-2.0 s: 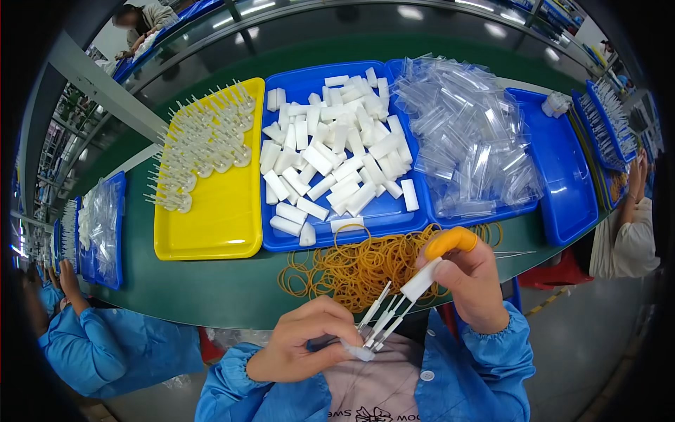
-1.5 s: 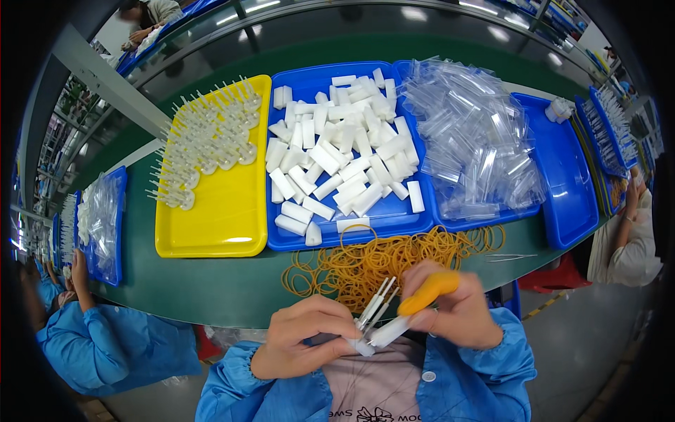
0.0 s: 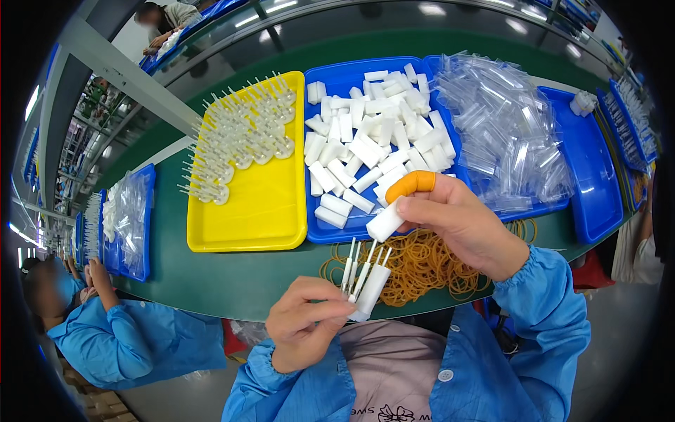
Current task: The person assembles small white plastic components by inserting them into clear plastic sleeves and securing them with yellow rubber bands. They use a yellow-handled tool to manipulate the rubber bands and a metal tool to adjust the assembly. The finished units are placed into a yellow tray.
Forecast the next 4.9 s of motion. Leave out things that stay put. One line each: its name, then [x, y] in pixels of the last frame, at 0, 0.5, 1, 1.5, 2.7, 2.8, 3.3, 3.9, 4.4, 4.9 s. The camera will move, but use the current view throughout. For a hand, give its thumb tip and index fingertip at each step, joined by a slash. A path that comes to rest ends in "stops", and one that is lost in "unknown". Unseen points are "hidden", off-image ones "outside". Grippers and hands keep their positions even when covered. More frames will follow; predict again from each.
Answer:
white pronged plastic holder: [361, 289] [361, 295] [365, 298] [326, 264] [349, 284] [360, 289] [354, 292] [344, 269] [368, 294] [375, 301]
white foam wedge: [372, 290] [371, 298] [379, 301] [339, 264] hidden hidden hidden hidden hidden hidden
white foam wedge: [386, 222] [391, 235] [362, 290] [329, 255] [358, 283] [371, 288] [366, 296] [353, 264] hidden hidden
white foam wedge: hidden hidden hidden hidden [357, 234] [369, 242] [350, 286] [343, 258] [376, 293] [386, 303]
white foam wedge: hidden hidden hidden hidden hidden hidden hidden [395, 217] [403, 221] [391, 263]
left hand: [350, 311]/[351, 306] [343, 316]/[343, 308] [350, 309]/[342, 285] [313, 284]/[302, 266] [337, 308]/[335, 301] [344, 314]/[350, 308] [342, 301]/[331, 285] [324, 287]/[320, 269] [351, 315]/[348, 305] [362, 327]/[369, 321]
right hand: [401, 203]/[386, 198] [402, 216]/[388, 211] [375, 284]/[366, 272] [370, 203]/[371, 190] [377, 229]/[375, 218] [376, 220]/[377, 217] [364, 277]/[363, 263] [407, 214]/[409, 208] [407, 200]/[405, 195] [389, 243]/[391, 245]

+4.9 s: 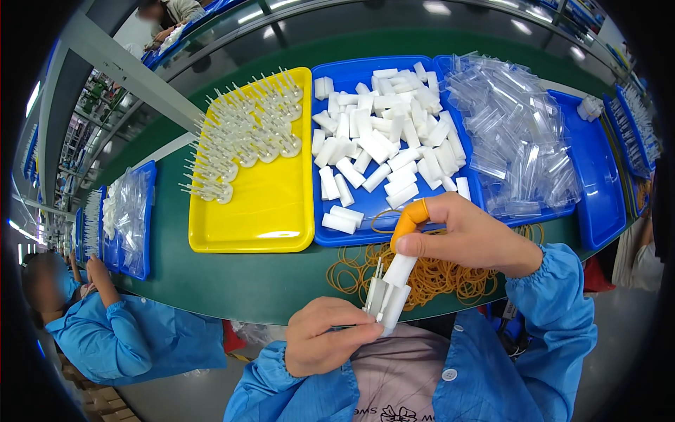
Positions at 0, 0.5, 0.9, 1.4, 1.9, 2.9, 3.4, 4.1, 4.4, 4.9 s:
white pronged plastic holder: [384, 306] [382, 308] [386, 294] [376, 282] [380, 283] [395, 305] [408, 315] [408, 320] [370, 284] [364, 274]
white foam wedge: [401, 268] [384, 305] [384, 284] [377, 275] [381, 277] hidden hidden hidden hidden hidden
white foam wedge: hidden [430, 218] [426, 215] [422, 212] [413, 200] [406, 269] [415, 308] [406, 318] [371, 282] [357, 273]
left hand: [369, 332]/[378, 327] [376, 328]/[348, 309] [368, 310]/[362, 293] [357, 303]/[357, 292] [364, 304]/[366, 292] [375, 333]/[389, 325] [388, 349]/[403, 339] [407, 356]/[376, 284] [370, 310]/[344, 258] [362, 299]/[345, 255]
right hand: [401, 248]/[401, 250] [389, 291]/[390, 277] [405, 262]/[404, 246] [435, 215]/[428, 197] [429, 207]/[425, 196] [420, 255]/[409, 240] [429, 293]/[422, 280] [414, 314]/[408, 302] [505, 230]/[500, 205] [512, 199]/[515, 182]

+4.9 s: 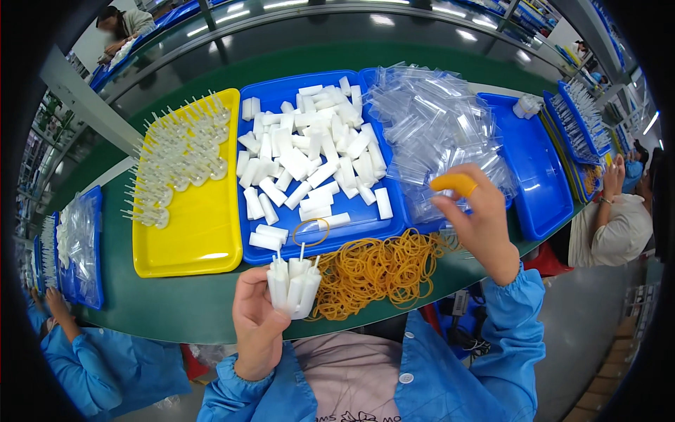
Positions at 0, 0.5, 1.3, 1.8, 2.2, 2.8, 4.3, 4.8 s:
white pronged plastic holder: [292, 288] [329, 299] [319, 296] [338, 305] [338, 305] [335, 306] [341, 298] [359, 309]
clear plastic sleeve: [447, 196] [444, 275] [417, 287] [398, 295] [398, 295] [380, 306] [369, 304] [367, 318]
left hand: [293, 312]/[273, 271] [323, 323]/[304, 286] [307, 315]/[299, 282] [333, 328]/[319, 297] [330, 328]/[319, 298] [331, 322]/[322, 296] [329, 325]/[314, 290] [347, 338]/[333, 304]
right hand: [438, 204]/[441, 187] [459, 229]/[447, 250] outside/[369, 415] [404, 309]/[426, 265] [403, 309]/[424, 266] [377, 323]/[401, 287] [401, 297]/[409, 282] [385, 319]/[393, 301]

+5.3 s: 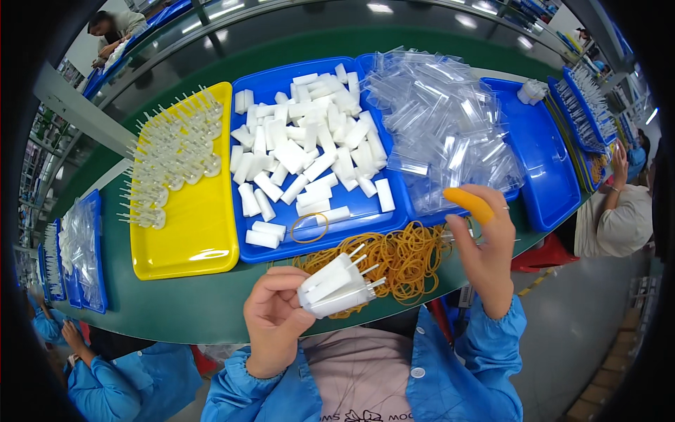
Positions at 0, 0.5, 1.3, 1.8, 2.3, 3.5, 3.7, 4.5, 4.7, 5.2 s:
white pronged plastic holder: [333, 288] [333, 287] [356, 299] [362, 300] [364, 300] [359, 297] [359, 289] [363, 303] [359, 291] [344, 285]
clear plastic sleeve: [344, 300] [342, 300] [369, 312] [376, 311] [378, 311] hidden hidden hidden hidden hidden
clear plastic sleeve: hidden [451, 187] [444, 234] [439, 227] [440, 257] [396, 295] [392, 287] [371, 310] [372, 303] [356, 299]
left hand: [316, 314]/[301, 281] [313, 313]/[298, 280] [344, 331]/[326, 300] [350, 331]/[332, 308] [352, 333]/[334, 309] [350, 327]/[334, 288] [349, 323]/[337, 288] [351, 333]/[335, 295] [340, 321]/[327, 283] [325, 316]/[311, 276]
right hand: [452, 221]/[455, 193] [436, 209]/[437, 168] [445, 241]/[439, 187] [459, 262]/[475, 211] [455, 257]/[463, 219] [421, 294]/[430, 267] [420, 279]/[426, 257] [393, 314]/[397, 296] [416, 275]/[416, 251] [422, 199]/[421, 178]

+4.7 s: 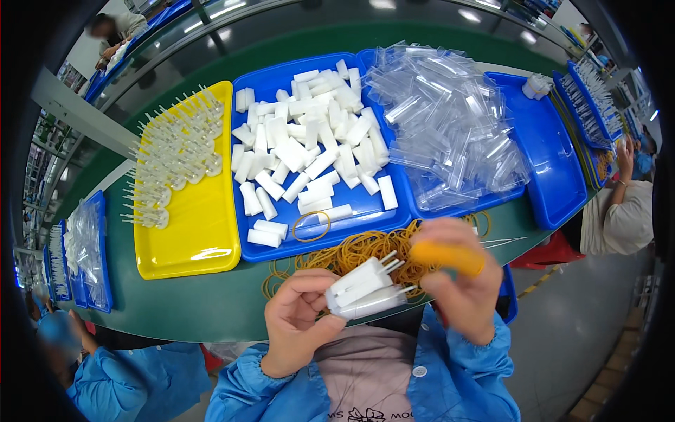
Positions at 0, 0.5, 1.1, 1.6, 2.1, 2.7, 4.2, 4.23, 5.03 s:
white pronged plastic holder: [362, 291] [347, 285] [358, 290] [365, 293] [376, 299] [383, 306] [379, 300] [380, 299] [353, 276]
clear plastic sleeve: [374, 303] [358, 299] [371, 303] [380, 306] [391, 309] hidden hidden hidden hidden
clear plastic sleeve: hidden [437, 190] [432, 262] [434, 255] [419, 264] [408, 298] [387, 307] [388, 307] [364, 289]
left hand: [342, 321]/[330, 282] [327, 316]/[314, 276] [344, 327]/[324, 288] [349, 328]/[333, 284] [361, 333]/[352, 282] [366, 335]/[377, 297] [364, 330]/[352, 289] [365, 330]/[353, 289] [336, 308]/[323, 265]
right hand: [420, 275]/[420, 251] [427, 197]/[426, 175] [468, 252]/[459, 222] [468, 248]/[462, 217] [433, 275]/[442, 231] [433, 302]/[445, 256] [407, 311]/[417, 289] [407, 311]/[417, 289] [456, 216]/[452, 197]

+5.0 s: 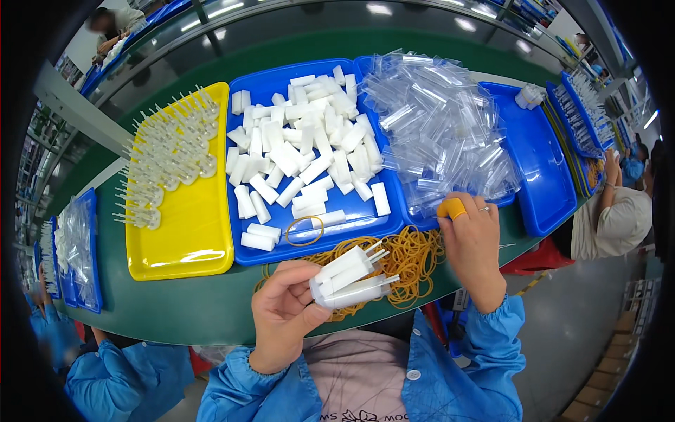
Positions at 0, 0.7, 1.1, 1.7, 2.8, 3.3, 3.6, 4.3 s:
white pronged plastic holder: [346, 281] [357, 285] [369, 295] [375, 297] [372, 290] [370, 300] [373, 310] [352, 292]
clear plastic sleeve: [356, 293] [370, 299] [381, 308] hidden hidden hidden hidden hidden
clear plastic sleeve: [448, 211] [466, 241] [442, 261] [426, 277] [409, 288] [389, 308] [381, 319] [362, 304]
left hand: [330, 312]/[316, 270] [343, 317]/[328, 278] [353, 327]/[338, 290] [365, 330]/[351, 286] [358, 323]/[348, 288] [351, 331]/[339, 291] [357, 341]/[347, 304] [334, 320]/[322, 284]
right hand: [447, 223]/[443, 204] [470, 249]/[483, 219] [451, 269]/[462, 232] [436, 282]/[447, 246] [436, 288]/[445, 262] [420, 311]/[431, 291] [405, 324]/[414, 305] [463, 200]/[453, 182]

